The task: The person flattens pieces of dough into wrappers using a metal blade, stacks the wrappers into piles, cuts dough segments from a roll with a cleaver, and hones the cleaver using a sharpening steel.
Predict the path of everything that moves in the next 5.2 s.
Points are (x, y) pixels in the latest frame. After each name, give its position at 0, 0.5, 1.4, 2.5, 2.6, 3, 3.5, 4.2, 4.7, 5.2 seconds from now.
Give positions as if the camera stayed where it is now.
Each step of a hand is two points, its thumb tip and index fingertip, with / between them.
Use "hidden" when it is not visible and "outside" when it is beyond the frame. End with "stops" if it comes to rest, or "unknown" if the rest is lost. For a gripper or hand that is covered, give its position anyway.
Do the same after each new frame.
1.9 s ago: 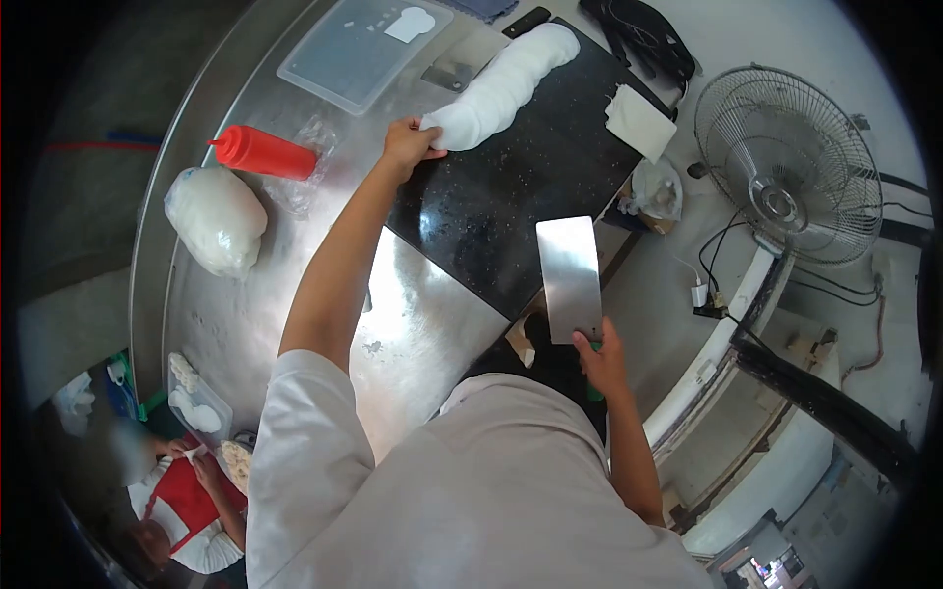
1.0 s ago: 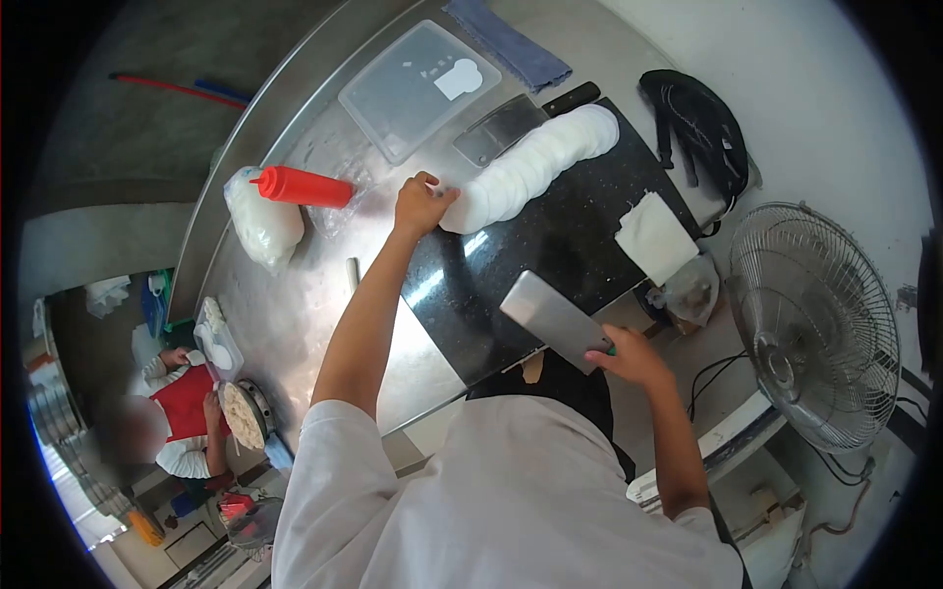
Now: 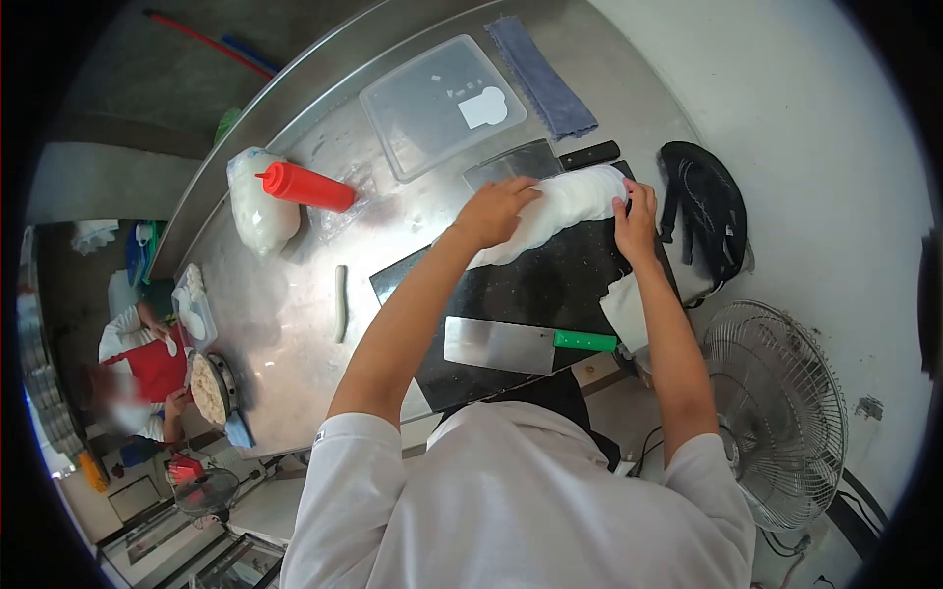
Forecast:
pile of overlapping white wrappers: (507, 243) (507, 243) (507, 243) (507, 243) (507, 243) (507, 243) (507, 243) (459, 187) (449, 56) (432, 64)
left hand: (513, 221)/(536, 195) (530, 230)/(565, 202) (530, 229)/(560, 202) (543, 218)/(560, 193) (543, 213)/(555, 194) (549, 208)/(549, 203) (529, 220)/(539, 214) (441, 141)/(439, 136) (407, 56)/(407, 54) (407, 59)/(399, 58)

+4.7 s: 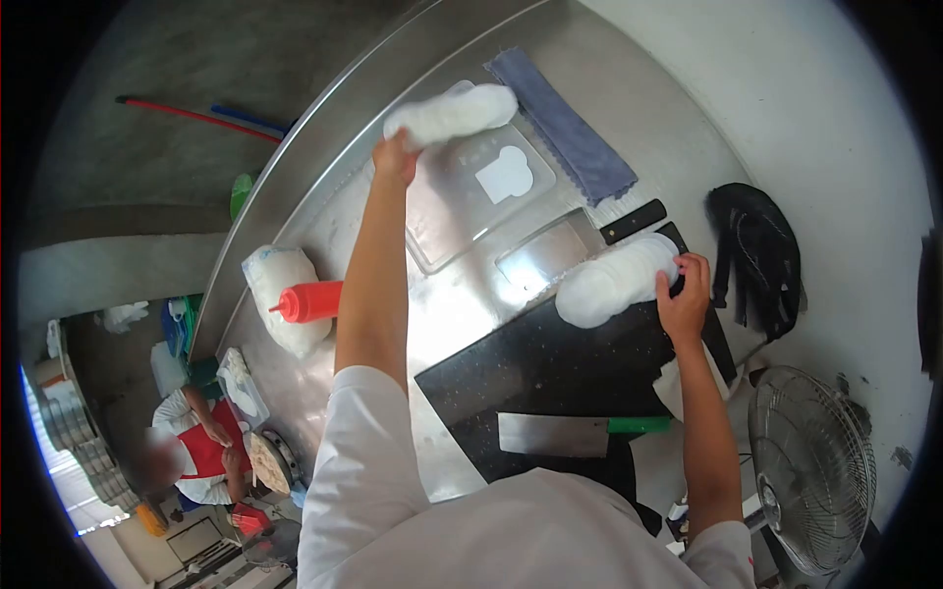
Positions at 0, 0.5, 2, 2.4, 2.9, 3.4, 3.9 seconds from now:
pile of overlapping white wrappers: (451, 113) (434, 125) (404, 151) stops
pile of overlapping white wrappers: (616, 280) (616, 280) (616, 280) (627, 276) (628, 278) (626, 286) (439, 154)
left hand: (402, 126)/(402, 120) (404, 126)/(394, 122) (508, 247)/(488, 228) (599, 303)/(573, 270) (610, 285)/(595, 275) (610, 275)/(618, 261) (409, 158)/(413, 146)
right hand: (662, 276)/(678, 261) (662, 274)/(677, 261) (680, 267)/(688, 254) (685, 268)/(696, 255) (693, 258)/(705, 250) (683, 260)/(697, 252) (678, 262)/(690, 256)

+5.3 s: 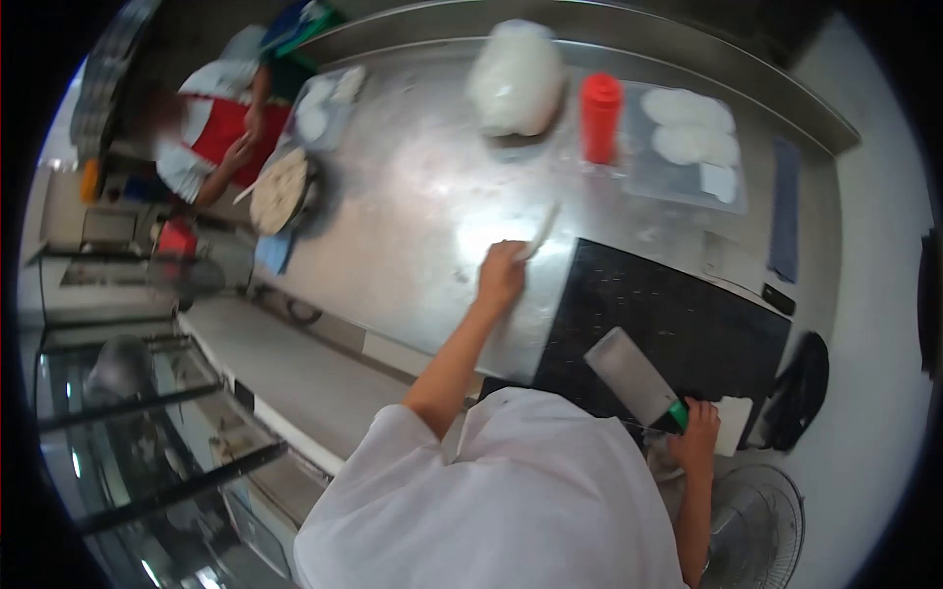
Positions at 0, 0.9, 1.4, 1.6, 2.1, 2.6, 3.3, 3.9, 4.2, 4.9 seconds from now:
green-handled cleaver: (639, 386) (504, 278) (506, 258) (590, 321) (643, 507) (719, 499) (711, 450) (593, 419) (601, 403) (638, 399)
small white piece of dough: hidden hidden (485, 263) (512, 274) (609, 392) hidden hidden hidden hidden (618, 396)
left hand: (519, 262)/(521, 246) (484, 276)/(489, 266) (484, 268)/(484, 260) (515, 277)/(518, 268) (611, 389)/(637, 395) (630, 443)/(675, 416) (637, 443)/(671, 407) (663, 404)/(686, 368) (617, 425)/(668, 392) (637, 427)/(692, 423)
right hand: (680, 433)/(688, 402) (520, 323)/(533, 316) (510, 306)/(523, 302) (563, 369)/(573, 370) (607, 511)/(606, 508) (688, 511)/(679, 499) (695, 468)/(673, 469) (576, 447)/(579, 453) (581, 430)/(609, 432) (601, 423)/(627, 435)

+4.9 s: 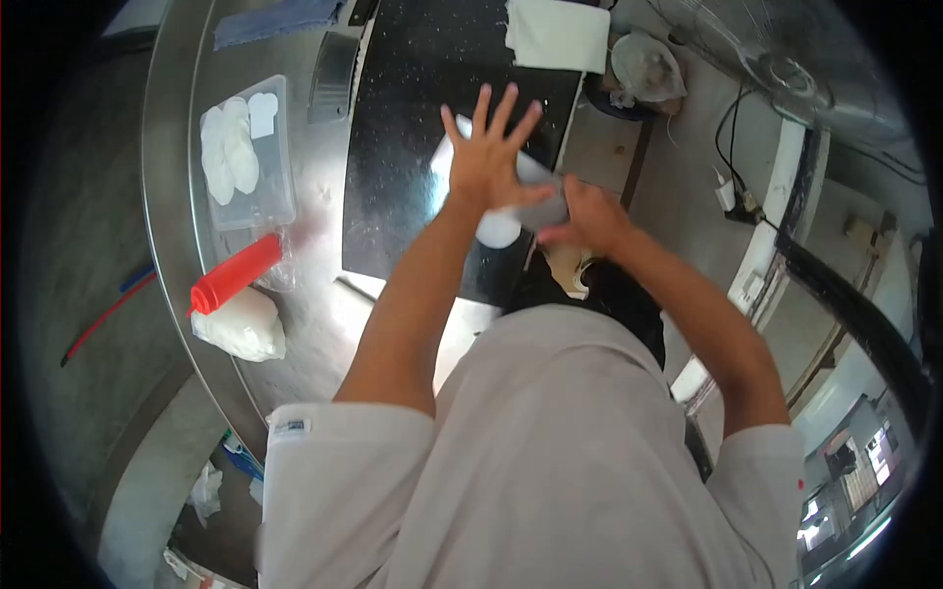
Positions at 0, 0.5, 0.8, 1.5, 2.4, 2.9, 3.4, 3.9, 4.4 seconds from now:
green-handled cleaver: (516, 183) (516, 170) (530, 227) (523, 172) (533, 159) (522, 164) (548, 122) (504, 289) (517, 213)
small white piece of dough: (498, 227) (498, 227) (498, 227) (498, 227) (498, 227) (498, 227) (498, 227) (507, 231) (303, 129)
left hand: (549, 188)/(540, 105) (552, 179)/(552, 96) (561, 240)/(566, 159) (560, 170)/(526, 91) (559, 152)/(534, 77) (555, 160)/(541, 74) (515, 194)/(558, 169) (491, 229)/(493, 218) (306, 135)/(299, 125)
right hand: (542, 240)/(568, 193) (543, 228)/(572, 181) (547, 280)/(576, 230) (564, 223)/(575, 166) (565, 216)/(575, 160) (548, 213)/(568, 157) (550, 166)/(564, 137) (537, 322)/(546, 295) (546, 255)/(558, 235)

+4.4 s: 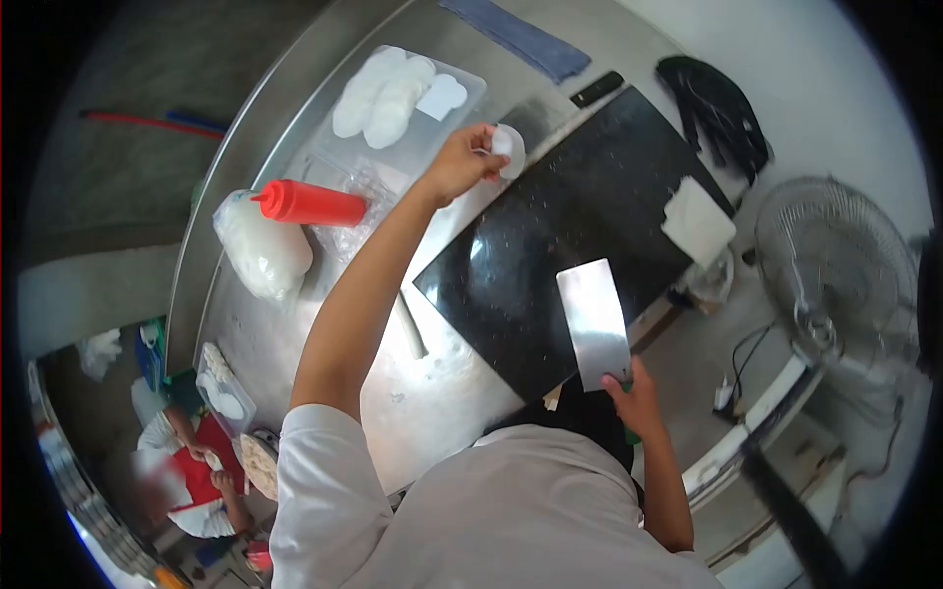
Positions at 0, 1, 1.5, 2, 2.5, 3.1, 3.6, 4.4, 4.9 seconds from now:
green-handled cleaver: (598, 337) (602, 248) (604, 245) (600, 250) (599, 254) (608, 260) (448, 343) (396, 357) (664, 383)
thin roll of dough: (410, 324) (410, 324) (410, 324) (410, 324) (410, 324) (415, 258) (402, 333) (402, 326) (402, 321)
small white piece of dough: (505, 150) (365, 100) (380, 142) (377, 116) (378, 131) (382, 130) (382, 130) hidden hidden
small white piece of dough: hidden hidden hidden hidden hidden hidden hidden (359, 366) (458, 350)
left hand: (508, 158)/(507, 144) (372, 93)/(362, 90) (377, 144)/(363, 146) (360, 104)/(350, 104) (371, 138)/(358, 137) (404, 247)/(388, 233) (392, 372)/(379, 367) (359, 367)/(353, 365) (564, 341)/(575, 337)
right hand: (604, 381)/(617, 371) (637, 281)/(651, 266) (639, 275)/(651, 258) (632, 282)/(645, 266) (631, 285)/(644, 268) (632, 289)/(639, 277) (485, 365)/(490, 348) (429, 380)/(437, 369) (641, 423)/(653, 423)

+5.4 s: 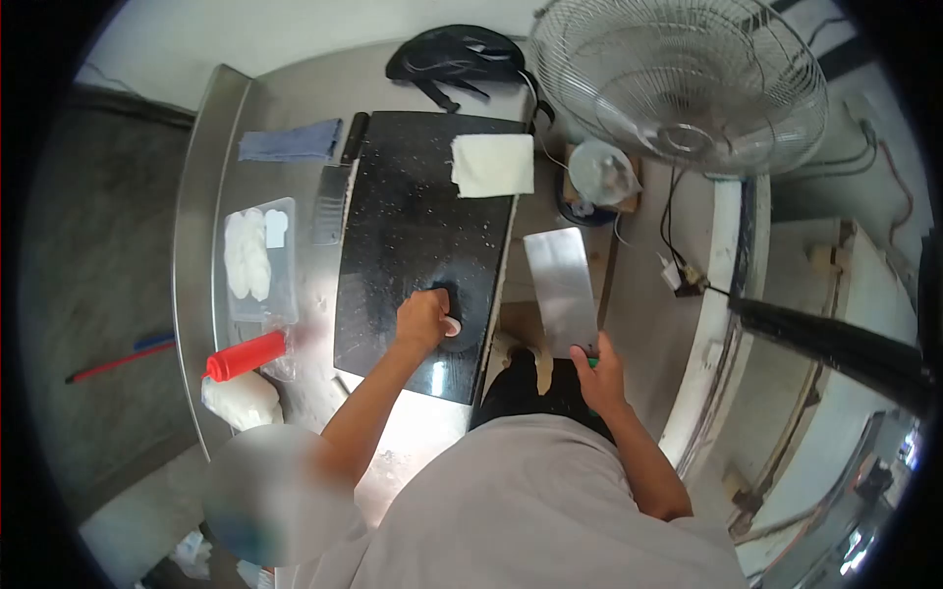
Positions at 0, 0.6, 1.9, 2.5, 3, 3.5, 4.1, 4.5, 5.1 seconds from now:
green-handled cleaver: (566, 305) (555, 251) (564, 334) (471, 326) (465, 313) (481, 314) (476, 286) (480, 287) (471, 274)
left hand: (449, 331)/(443, 316) (484, 279)/(438, 247) (461, 282)/(426, 261) (486, 316)/(449, 257) (487, 311)/(468, 242) (504, 314)/(493, 245) (498, 276)/(460, 216) (498, 280)/(461, 219) (487, 261)/(438, 206)
right hand: (572, 349)/(586, 344) (570, 277)/(574, 268) (564, 348)/(582, 355) (501, 357)/(508, 316) (487, 353)/(505, 309) (503, 357)/(523, 313) (511, 323)/(514, 275) (514, 324)/(517, 279) (509, 306)/(502, 259)

